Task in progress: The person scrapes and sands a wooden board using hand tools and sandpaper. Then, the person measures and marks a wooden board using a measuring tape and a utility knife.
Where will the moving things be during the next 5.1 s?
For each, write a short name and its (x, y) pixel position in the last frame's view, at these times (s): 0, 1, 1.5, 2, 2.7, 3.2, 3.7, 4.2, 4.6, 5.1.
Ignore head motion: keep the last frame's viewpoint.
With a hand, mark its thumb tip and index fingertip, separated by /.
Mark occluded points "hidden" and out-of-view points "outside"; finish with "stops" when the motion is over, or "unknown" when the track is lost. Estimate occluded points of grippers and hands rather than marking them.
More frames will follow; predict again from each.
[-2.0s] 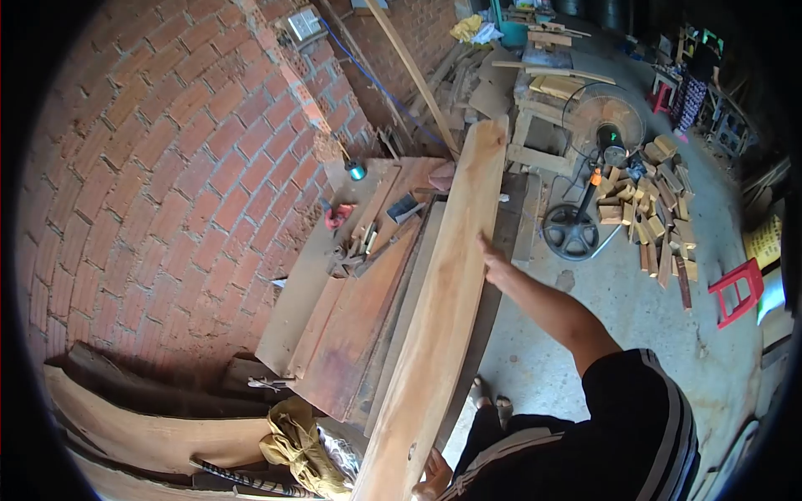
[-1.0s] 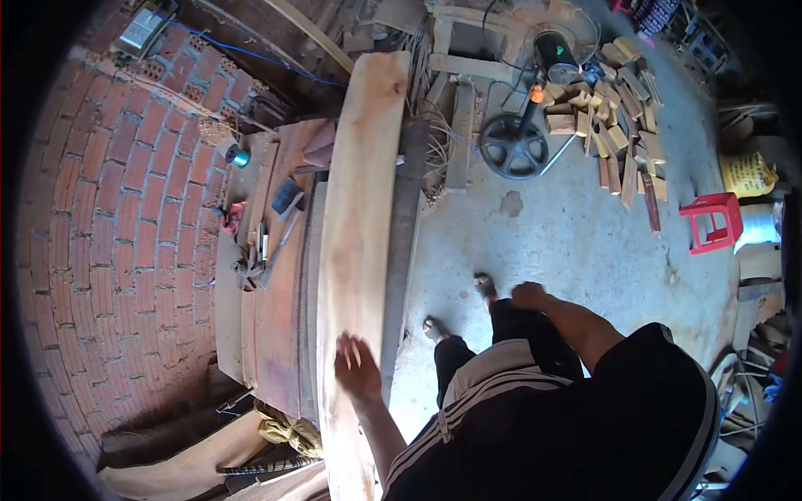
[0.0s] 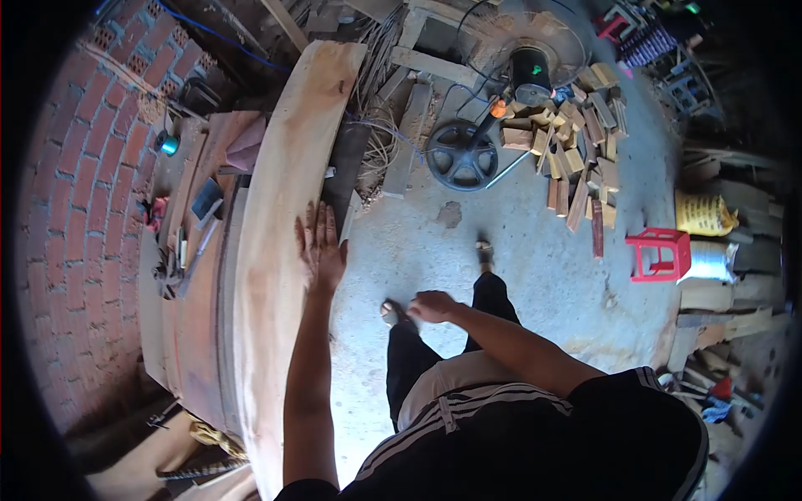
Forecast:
long light wooden board: (276, 238) (276, 238) (276, 238) (276, 238) (276, 238) (276, 238) (276, 238) (304, 346) (307, 349) (300, 313)
measuring tape strip: (508, 169) (508, 169) (505, 173) (495, 213) (463, 286) (326, 229) (263, 325) (270, 329) (262, 311) (249, 346)
left hand: (346, 240)/(329, 206) (379, 240)/(366, 225) (400, 245)/(386, 236) (395, 236)/(376, 226) (344, 232)/(321, 204) (310, 324)/(296, 314) (285, 410)/(262, 413) (304, 479)/(315, 470) (299, 476)/(303, 466) (282, 438)/(293, 423)
right hand: (409, 314)/(415, 310) (515, 219)/(515, 218) (502, 185)/(498, 180) (500, 234)/(493, 230) (461, 306)/(455, 304) (343, 184)/(339, 193) (264, 295)/(256, 293) (256, 324)/(252, 323) (247, 307)/(245, 303) (231, 348)/(231, 346)

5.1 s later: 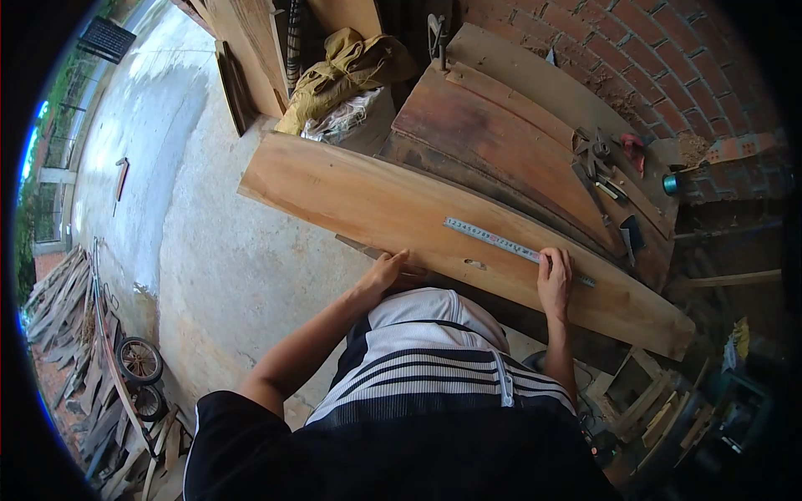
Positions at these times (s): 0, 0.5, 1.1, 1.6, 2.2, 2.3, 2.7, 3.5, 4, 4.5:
long light wooden board: (482, 244) (497, 258) stops
measuring tape strip: (520, 249) (487, 238) (424, 209) (409, 207) (409, 205) (409, 205) (409, 205) (409, 205) (395, 198) (330, 158)
black and cream utility knife: (610, 188) (610, 188) (610, 188) (610, 188) (610, 188) (610, 188) (610, 188) (596, 218) (581, 234) (581, 234)
left hand: (403, 247)/(412, 258) (397, 230)/(403, 241) (344, 181)/(346, 185) (342, 178)/(342, 183) (361, 201)/(349, 198) (376, 212)/(360, 206) (395, 224)/(373, 213) (293, 190)/(284, 169) (259, 167)/(256, 163) (263, 164)/(250, 156)
right hand: (544, 255)/(545, 254) (505, 238)/(508, 238) (494, 247)/(501, 233) (655, 280)/(669, 284) (689, 278)/(689, 278) (703, 269)/(703, 268) (618, 233)/(622, 222) (602, 234)/(608, 224) (467, 228)/(468, 213) (380, 181)/(378, 175)

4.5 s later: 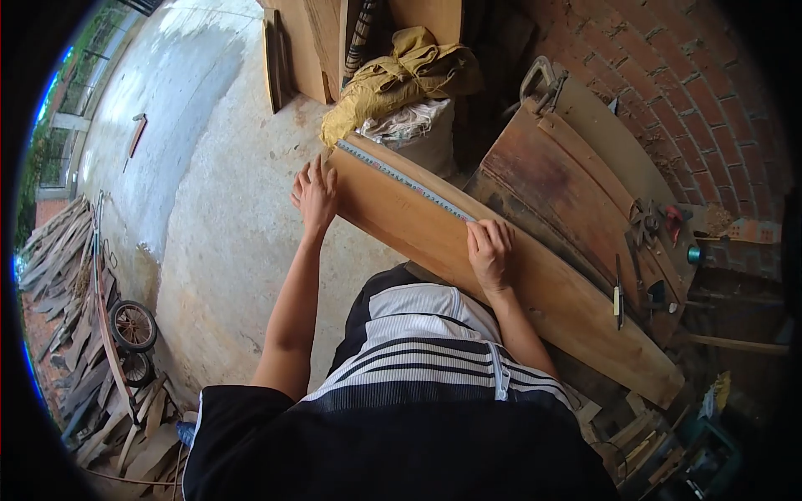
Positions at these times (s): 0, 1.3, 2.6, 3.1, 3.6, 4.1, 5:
measuring tape strip: (411, 183) (433, 190) (429, 186) (443, 193) (436, 189) stops
left hand: (332, 173)/(315, 159) (378, 171)/(364, 144) (379, 172)/(362, 145) unknown
right hand: (473, 229)/(474, 224) (503, 244)/(510, 231) (507, 244)/(515, 238) (520, 241)/(522, 229) stops

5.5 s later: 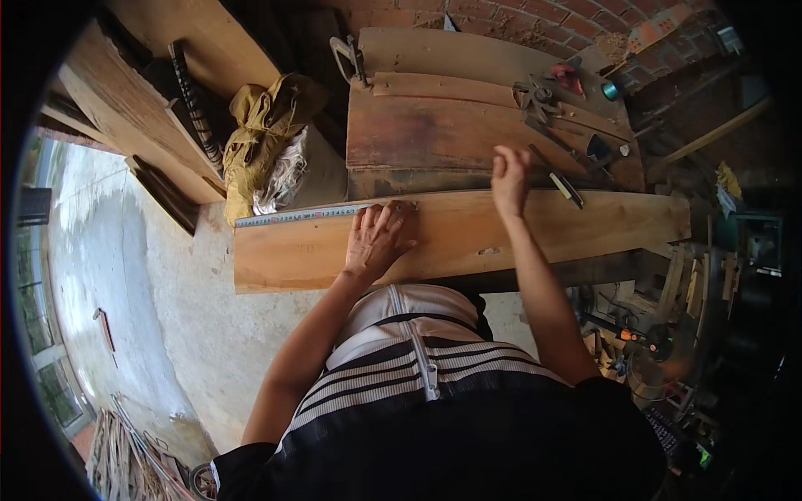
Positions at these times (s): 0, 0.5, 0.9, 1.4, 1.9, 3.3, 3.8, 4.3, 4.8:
measuring tape strip: (326, 213) (328, 213) (327, 212) (321, 214) (321, 214) (329, 233) (412, 222) (522, 217) (514, 206)
black and cream utility knife: (561, 183) (468, 232) (440, 251) (441, 253) (440, 251) (497, 144) stops
left hand: (413, 243)/(406, 205) (415, 245)/(407, 206) (414, 244)/(407, 205) (411, 244)/(405, 208) (413, 246)/(405, 208) (396, 254)/(408, 229) (345, 237)/(343, 213) (489, 248)/(490, 216) (500, 234)/(484, 203)
right hand: (501, 158)/(500, 147) (452, 213)/(454, 209) (425, 212)/(431, 201) (422, 223)/(429, 214) (426, 211)/(429, 202) (417, 238)/(414, 226) (480, 211)/(481, 207) (584, 207)/(581, 210) (571, 200)/(569, 204)

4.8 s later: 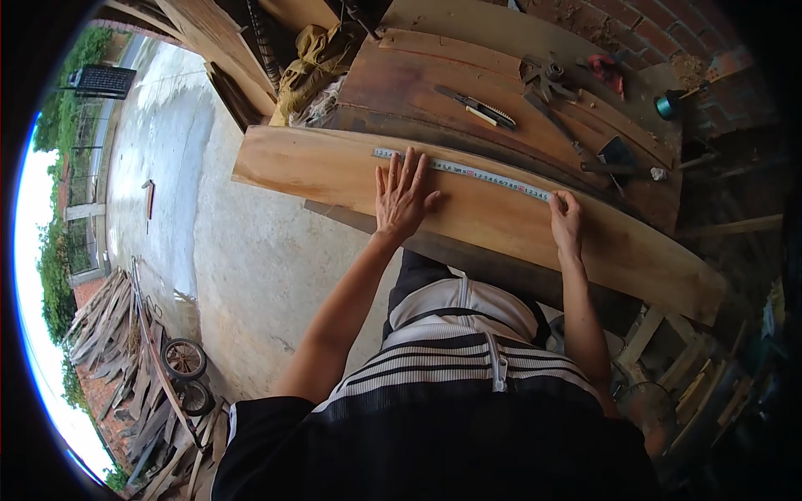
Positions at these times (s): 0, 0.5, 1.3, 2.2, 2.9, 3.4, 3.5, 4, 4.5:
measuring tape strip: (467, 172) (465, 166) (479, 172) (473, 169) (472, 170) (476, 171) stops
black and cream utility knife: (481, 109) (481, 109) (481, 109) (481, 109) (476, 106) (519, 121) (559, 137) (588, 209) (588, 234)
right hand: (551, 194)/(550, 198) (548, 188)/(553, 187) (567, 195)/(565, 193) (555, 217)/(555, 202) (496, 122)/(495, 110) (530, 112)/(526, 105) (573, 132)/(569, 127) (611, 196)/(614, 197) (597, 215)/(589, 216)

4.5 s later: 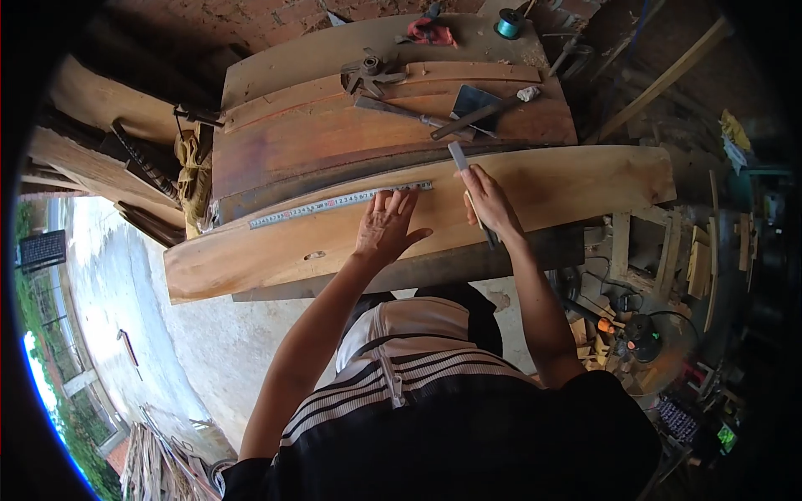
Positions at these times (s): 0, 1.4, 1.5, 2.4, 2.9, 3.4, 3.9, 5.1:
measuring tape strip: (338, 202) (335, 204) (336, 204) (338, 203) (330, 202) (380, 254) (396, 208) (524, 171)
black and cream utility knife: (474, 194) (453, 218) (455, 223) (399, 157) (369, 125) stops
right hand: (464, 174)/(460, 178) (437, 193)/(441, 187) (438, 200)/(443, 194) (390, 140)/(401, 141) (403, 193)/(407, 189) (468, 218)/(466, 207) (484, 202)/(482, 200) (592, 163)/(589, 163)

